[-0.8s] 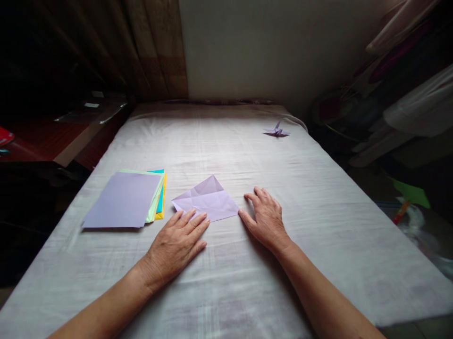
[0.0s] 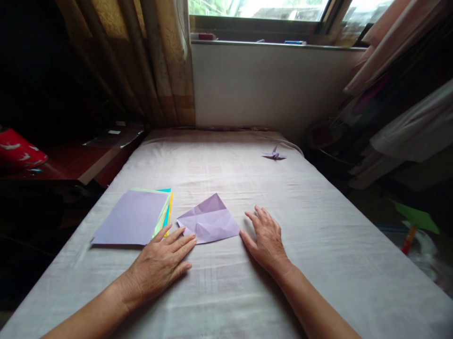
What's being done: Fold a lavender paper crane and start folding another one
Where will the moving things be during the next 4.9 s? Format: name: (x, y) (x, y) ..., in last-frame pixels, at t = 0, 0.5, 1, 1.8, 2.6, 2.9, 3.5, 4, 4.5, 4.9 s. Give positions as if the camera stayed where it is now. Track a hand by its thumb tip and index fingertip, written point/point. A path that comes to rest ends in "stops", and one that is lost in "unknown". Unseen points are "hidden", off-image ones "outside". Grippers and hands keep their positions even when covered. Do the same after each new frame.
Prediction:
creased lavender origami sheet: (210, 221) (209, 219) (205, 221) (204, 224) (223, 212) (231, 207) (230, 215) (225, 213) stops
left hand: (192, 263)/(198, 241) (210, 261)/(214, 238) (234, 274)/(226, 240) (190, 287)/(191, 247) (210, 228)/(206, 213) (216, 212)/(213, 200) (218, 231)/(228, 221) (206, 229)/(212, 230) (206, 233)/(210, 228) (206, 236)/(217, 231)
right hand: (245, 229)/(246, 213) (243, 234)/(228, 228) (242, 233)/(230, 227) (236, 244)/(227, 237) (241, 249)/(232, 239) (262, 218)/(249, 210) (248, 226)/(246, 229) (241, 217)/(237, 220) (236, 215)/(236, 216) (239, 214)/(238, 211)

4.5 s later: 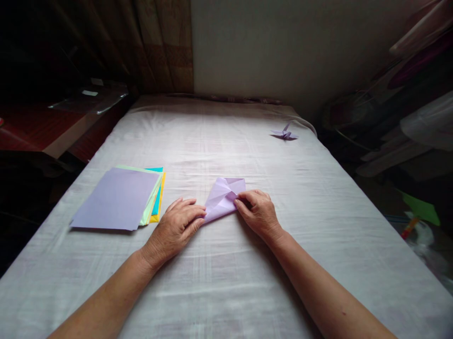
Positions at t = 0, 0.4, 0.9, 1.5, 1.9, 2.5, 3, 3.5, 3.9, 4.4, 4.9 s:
left hand: (201, 221)/(206, 215) (201, 224)/(214, 218) (209, 229)/(218, 218) (212, 232)/(219, 218) (213, 231)/(220, 219) (213, 231)/(220, 219) (213, 231)/(221, 219) (213, 231)/(220, 220) (213, 231)/(219, 220) (201, 244)/(209, 225) (187, 251)/(195, 234)
right hand: (236, 202)/(236, 202) (239, 201)/(238, 197) (239, 200)/(239, 201) (238, 200)/(239, 205) (237, 201)/(237, 204) (222, 209)/(235, 202) (223, 210)/(234, 201) (235, 208)/(242, 198) (250, 201)/(249, 189) (217, 227)/(216, 201) (217, 227)/(216, 201)

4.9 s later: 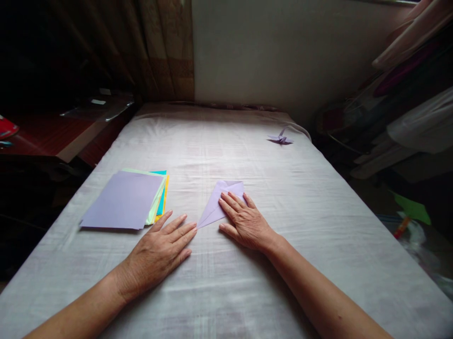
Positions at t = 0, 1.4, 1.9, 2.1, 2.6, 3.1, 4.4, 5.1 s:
left hand: (191, 248)/(198, 233) (213, 212)/(212, 194) (196, 204)/(205, 198) (189, 208)/(205, 201) (205, 206)/(202, 204) (231, 232)/(232, 209) (217, 238)/(218, 210) (208, 237)/(210, 211)
right hand: (219, 226)/(217, 201) (249, 225)/(239, 222) (250, 228)/(240, 224) (250, 222)/(242, 219) (244, 201)/(241, 195) (240, 196)/(242, 181) (240, 228)/(237, 205) (239, 232)/(237, 208)

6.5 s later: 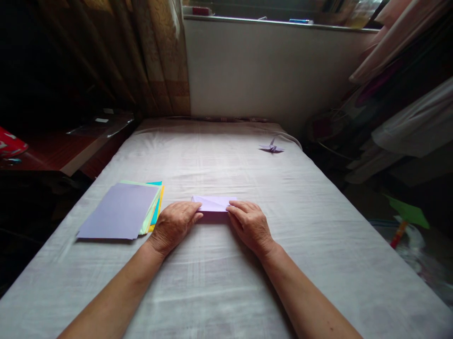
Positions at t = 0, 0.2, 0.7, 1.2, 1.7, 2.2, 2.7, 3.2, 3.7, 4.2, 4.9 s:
creased lavender origami sheet: (214, 204) (210, 207) (218, 215) (218, 218) (215, 214) stops
left hand: (200, 214)/(201, 207) (195, 208)/(190, 193) (206, 223)/(214, 209) (208, 231)/(220, 219) (199, 234)/(215, 217) (206, 222)/(202, 197) (224, 243)/(223, 219) (226, 246)/(222, 219) (225, 246)/(223, 219) (211, 260)/(214, 228) (209, 260)/(212, 230)
right hand: (231, 212)/(225, 211) (236, 212)/(228, 211) (232, 216)/(228, 205) (238, 220)/(225, 213) (230, 222)/(221, 215) (224, 216)/(226, 221) (225, 215)/(226, 219) (226, 216)/(226, 210) (226, 216)/(221, 206) (219, 221)/(222, 206) (228, 219)/(223, 203)

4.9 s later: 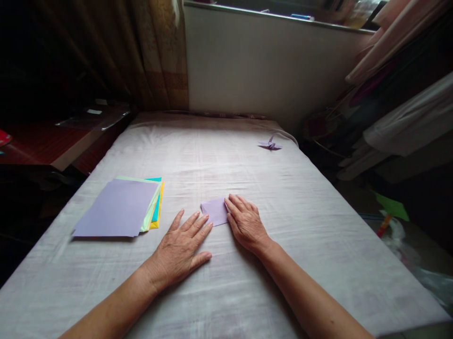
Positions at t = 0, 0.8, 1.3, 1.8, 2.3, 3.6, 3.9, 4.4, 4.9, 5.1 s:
creased lavender origami sheet: (215, 212) (214, 213) (216, 211) (216, 212) (214, 212) (220, 208) (221, 206) stops
left hand: (211, 255)/(214, 226) (209, 253)/(213, 225) (217, 235)/(212, 224) (206, 236)/(207, 218) (207, 220)/(201, 198) (205, 228)/(209, 225) (203, 221)/(205, 214) (214, 235)/(227, 224) (218, 237)/(222, 220) (218, 236)/(223, 219)
right hand: (229, 214)/(223, 199) (213, 230)/(213, 203) (218, 228)/(216, 204) (218, 227)/(216, 204) (220, 215)/(222, 200) (223, 224)/(218, 224) (226, 218)/(222, 219) (225, 214)/(226, 220) stops

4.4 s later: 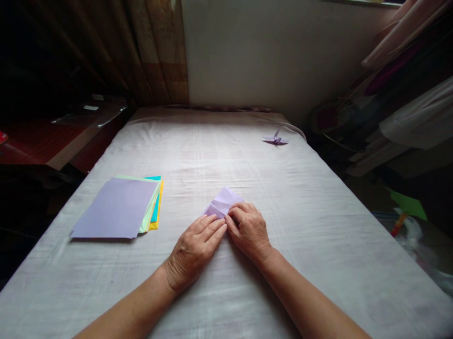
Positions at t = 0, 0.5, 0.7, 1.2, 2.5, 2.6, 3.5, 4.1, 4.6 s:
left hand: (216, 237)/(229, 226) (220, 239)/(224, 220) (219, 238)/(225, 220) (219, 238)/(224, 220) (194, 238)/(198, 224) (196, 235)/(198, 225) (215, 235)/(216, 219) (222, 229)/(220, 217) (218, 228)/(216, 211)
right hand: (227, 215)/(228, 220) (228, 215)/(228, 218) (228, 215)/(228, 218) (229, 215)/(228, 214) (230, 216)/(227, 217) (230, 216)/(227, 217) (221, 227)/(217, 224) (226, 227)/(220, 220) (227, 227)/(221, 221)

